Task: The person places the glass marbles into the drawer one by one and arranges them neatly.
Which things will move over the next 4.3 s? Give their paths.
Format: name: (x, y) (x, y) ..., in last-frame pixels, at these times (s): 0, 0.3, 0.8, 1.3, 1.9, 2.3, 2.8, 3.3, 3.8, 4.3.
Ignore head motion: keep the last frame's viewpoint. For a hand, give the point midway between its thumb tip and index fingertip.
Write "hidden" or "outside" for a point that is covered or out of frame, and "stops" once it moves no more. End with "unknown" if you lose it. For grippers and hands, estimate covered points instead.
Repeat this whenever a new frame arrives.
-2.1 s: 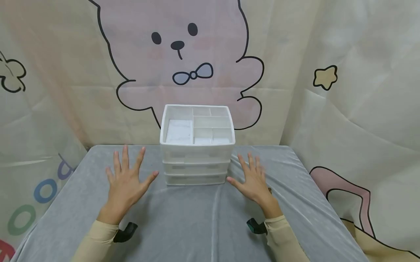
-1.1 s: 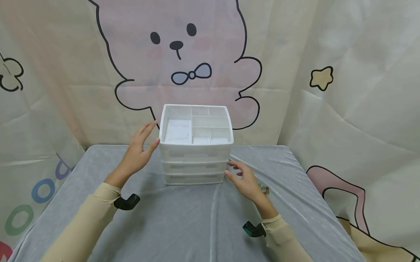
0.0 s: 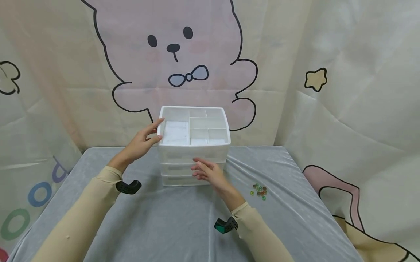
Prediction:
clear plastic drawer: (194, 155) (194, 155) (194, 155) (194, 155) (194, 158) (193, 162) (193, 164) (193, 166) (193, 169) (193, 171)
right hand: (197, 162) (195, 160) (196, 158) (196, 159) (197, 164) (197, 168) (198, 171) (198, 173) (199, 177) (199, 181)

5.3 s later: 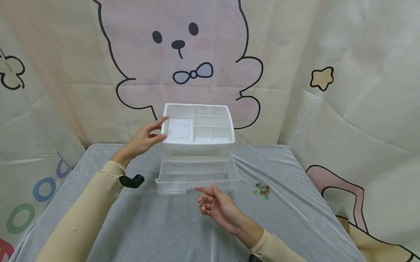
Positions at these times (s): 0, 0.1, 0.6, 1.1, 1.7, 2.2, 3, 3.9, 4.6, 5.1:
right hand: (205, 186) (205, 187) (204, 189) (204, 193) (219, 208) (240, 203) (269, 183) (271, 189) (270, 188) (272, 184)

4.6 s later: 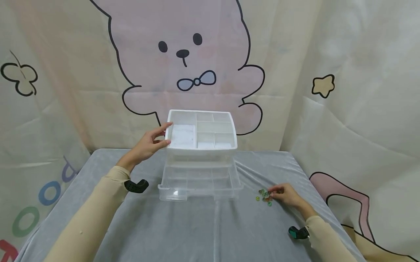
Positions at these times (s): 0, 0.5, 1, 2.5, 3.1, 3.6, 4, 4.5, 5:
dark amber glass marble: (269, 192) (272, 188) (270, 178) (247, 163) (229, 162) (226, 162) (226, 161) (230, 180) hidden
right hand: (273, 194) (275, 190) (275, 180) (252, 167) (233, 165) (230, 164) (229, 164) (238, 161) (252, 164)

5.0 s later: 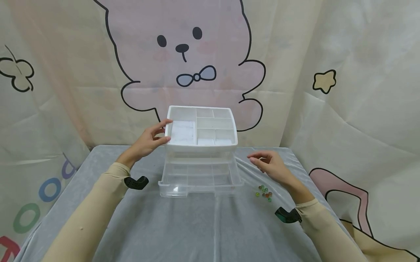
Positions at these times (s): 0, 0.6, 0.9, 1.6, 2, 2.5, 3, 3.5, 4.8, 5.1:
orange glass marble: hidden hidden hidden hidden (270, 196) (269, 194) (269, 193) (271, 187) (255, 169) (247, 165)
right hand: (253, 161) (262, 170) (264, 174) (272, 184) (274, 192) (274, 196) (273, 194) (275, 187) (260, 172) (252, 169)

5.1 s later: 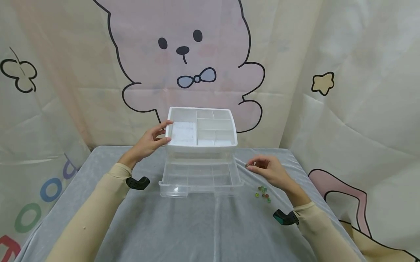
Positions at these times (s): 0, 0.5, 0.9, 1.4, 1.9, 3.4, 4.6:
orange glass marble: (246, 166) (232, 166) (229, 166) (228, 166) (231, 183) stops
right hand: (252, 169) (237, 168) (233, 168) (232, 168) (243, 165) (268, 186) (269, 191)

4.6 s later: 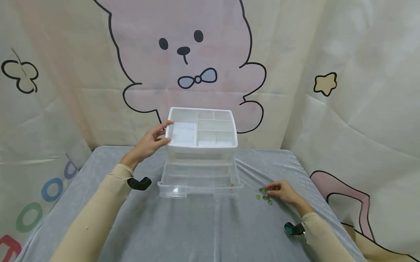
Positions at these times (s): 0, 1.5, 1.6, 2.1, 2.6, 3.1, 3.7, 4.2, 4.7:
green glass marble: (266, 191) (268, 180) (267, 179) (263, 175) (258, 171) (253, 168) (245, 164) (234, 166) (229, 170)
right hand: (270, 192) (271, 182) (271, 181) (267, 177) (262, 173) (258, 171) (251, 166) (240, 168) (233, 173)

